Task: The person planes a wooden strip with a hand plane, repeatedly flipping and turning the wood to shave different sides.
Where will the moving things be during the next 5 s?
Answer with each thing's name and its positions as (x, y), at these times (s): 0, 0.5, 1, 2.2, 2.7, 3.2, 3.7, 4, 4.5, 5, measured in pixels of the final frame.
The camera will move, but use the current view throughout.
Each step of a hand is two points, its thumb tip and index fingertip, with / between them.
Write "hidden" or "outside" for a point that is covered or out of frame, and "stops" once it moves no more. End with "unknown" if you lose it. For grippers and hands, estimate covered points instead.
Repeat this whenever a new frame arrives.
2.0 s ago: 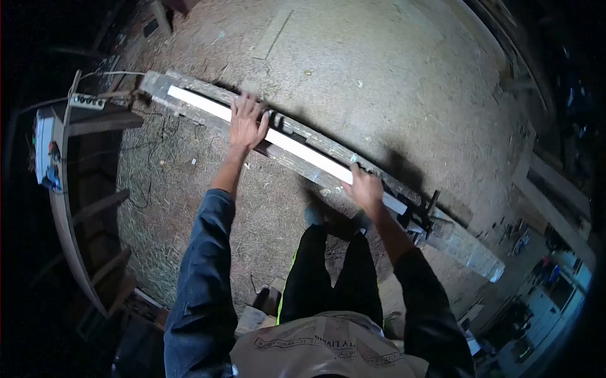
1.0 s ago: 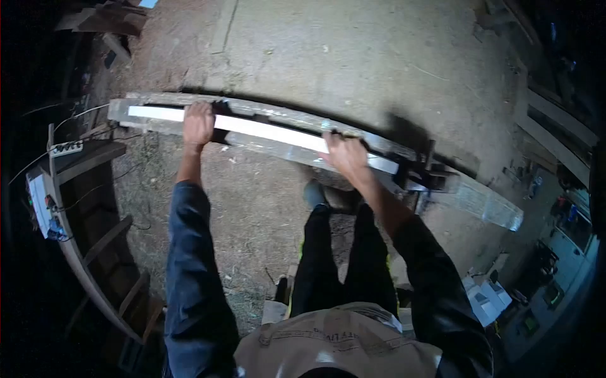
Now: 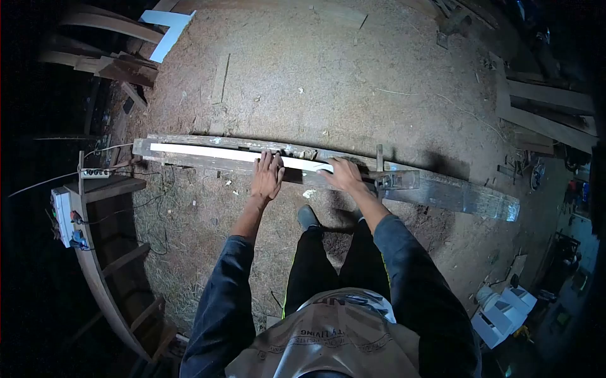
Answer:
long pale wooden strip: (239, 155) (244, 157) (252, 156) stops
wooden hand plane with crossbar handle: (382, 180) (381, 179) (379, 180) (379, 182) (341, 167) (345, 175) (343, 172) (342, 170) (335, 169) (279, 159)
left hand: (283, 169)/(277, 154) (289, 169)/(277, 153) (327, 169)/(326, 147) (380, 183)/(372, 168) (332, 170)/(308, 163) (339, 183)/(314, 184) (339, 182)/(314, 185) (338, 180)/(314, 184) (328, 177)/(304, 183) (261, 164)/(240, 169)
right hand: (321, 170)/(328, 161) (364, 150)/(377, 132) (373, 170)/(376, 151) (384, 180)/(385, 178) (345, 164)/(337, 146) (344, 173)/(329, 158) (342, 169)/(324, 157) (341, 168)/(322, 158) (330, 164)/(310, 156) (267, 155)/(250, 149)

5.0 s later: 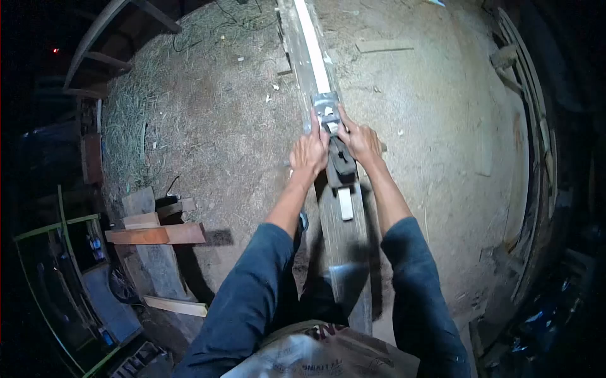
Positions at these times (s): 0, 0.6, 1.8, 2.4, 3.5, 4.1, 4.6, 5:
wooden hand plane with crossbar handle: (334, 140) (318, 72) (302, 10) outside (304, 6) outside (304, 14) (324, 75)
left hand: (326, 124)/(311, 100) (308, 62)/(295, 47) (296, 6)/outside outside outside outside (296, 14)/(285, 5) (311, 74)/(299, 57)
right hand: (339, 127)/(339, 105) (320, 62)/(322, 45) (306, 5)/outside outside (309, 0)/outside outside (310, 9)/outside (332, 79)/(334, 78)

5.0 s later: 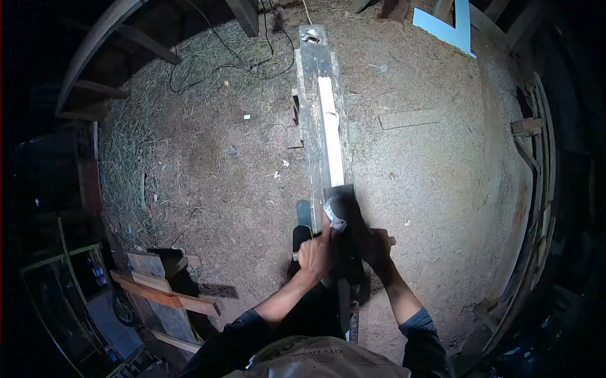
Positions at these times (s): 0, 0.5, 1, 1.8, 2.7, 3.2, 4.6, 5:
wooden hand plane with crossbar handle: (346, 236) (338, 102) (325, 67) (334, 199) (319, 94) (319, 65) (349, 312) (351, 341)
left hand: (333, 237)/(321, 211) (327, 90)/(316, 84) (311, 48)/(307, 54) (324, 192)/(312, 169) (304, 84)/(298, 94) (304, 48)/(301, 47) (343, 298)/(347, 280) (350, 333)/(359, 321)
right hand: (354, 238)/(355, 233) (341, 90)/(343, 70) (330, 50)/(334, 38) (344, 188)/(350, 164) (327, 81)/(329, 60) (324, 52)/(327, 38) (355, 314)/(359, 309) (379, 333)/(389, 322)

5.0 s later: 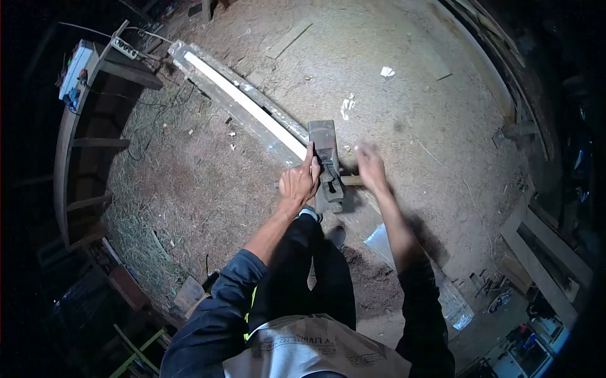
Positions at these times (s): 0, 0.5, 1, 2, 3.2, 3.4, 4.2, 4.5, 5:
long pale wooden strip: (261, 116) (261, 116) (261, 116) (264, 126) (268, 114) (268, 117) (277, 137) (276, 136) (262, 135)
wooden hand plane with crossbar handle: (327, 169) (380, 218) (377, 230) (371, 226) stops
left hand: (316, 161)/(310, 142) (372, 212)/(373, 194) (341, 209)/(345, 198) (294, 157)/(302, 131) (256, 112)/(257, 99) (257, 117)/(258, 105) (264, 141)/(257, 131) (266, 145)/(258, 136) (262, 137)/(249, 131)
right hand: (354, 148)/(363, 139) (384, 208)/(394, 190) (384, 225)/(398, 210) (335, 178)/(352, 157) (313, 162)/(316, 144) (321, 173)/(324, 154) (345, 128)/(342, 110) (308, 121)/(326, 97) (266, 173)/(271, 144)

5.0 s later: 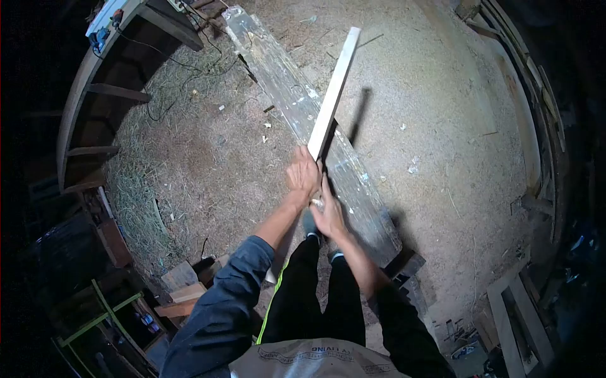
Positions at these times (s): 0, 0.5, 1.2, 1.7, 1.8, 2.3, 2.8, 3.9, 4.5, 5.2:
long pale wooden strip: (313, 153) (316, 144) (312, 124) (312, 118) (314, 118) (308, 109) (312, 117) (277, 71) stops
wooden hand plane with crossbar handle: (400, 271) (400, 271) (400, 271) (400, 271) (400, 271) (400, 271) (400, 271) (399, 282) (396, 274) (395, 226)
left hand: (319, 162)/(305, 150) (326, 153)/(307, 121) (319, 118)/(293, 97) (321, 115)/(282, 97) (326, 116)/(286, 96) (311, 101)/(275, 88) (313, 102)/(276, 88) (408, 270)/(424, 254) (401, 274)/(415, 258) (392, 228)/(398, 203)
right hand: (313, 204)/(328, 174) (333, 228)/(340, 196) (348, 203)/(347, 169) (355, 201)/(353, 174) (354, 197)/(353, 173) (345, 183)/(341, 158) (345, 189)/(351, 160) (419, 280)/(440, 270) (401, 280)/(423, 276) (409, 224)/(422, 201)

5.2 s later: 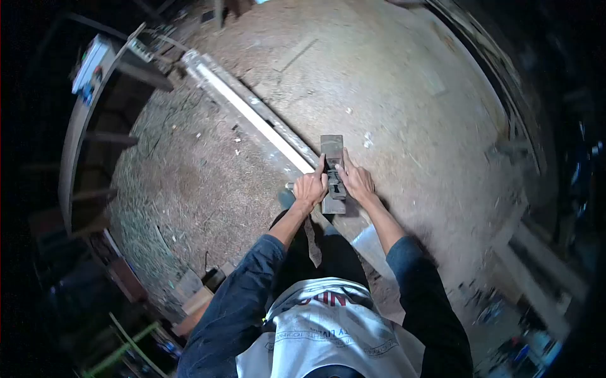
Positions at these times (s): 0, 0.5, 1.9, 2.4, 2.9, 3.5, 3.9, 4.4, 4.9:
wooden hand plane with crossbar handle: (332, 176) (263, 132) (247, 111) (203, 70) (200, 67) (246, 112) (208, 71) (205, 69) (248, 113)
left hand: (325, 175)/(323, 154) (252, 136)/(243, 119) (236, 109)/(222, 105) (193, 69)/(184, 66) (189, 67)/(183, 67) (240, 117)/(227, 111) (197, 70)/(193, 69) (193, 67)/(191, 67) (240, 118)/(229, 111)
right hand: (338, 167)/(345, 149) (262, 124)/(260, 107) (246, 104)/(240, 93) (197, 61)/(192, 55) (194, 59)/(190, 54) (244, 104)/(234, 93) (200, 60)/(197, 55) (199, 60)/(196, 54) (248, 107)/(244, 102)

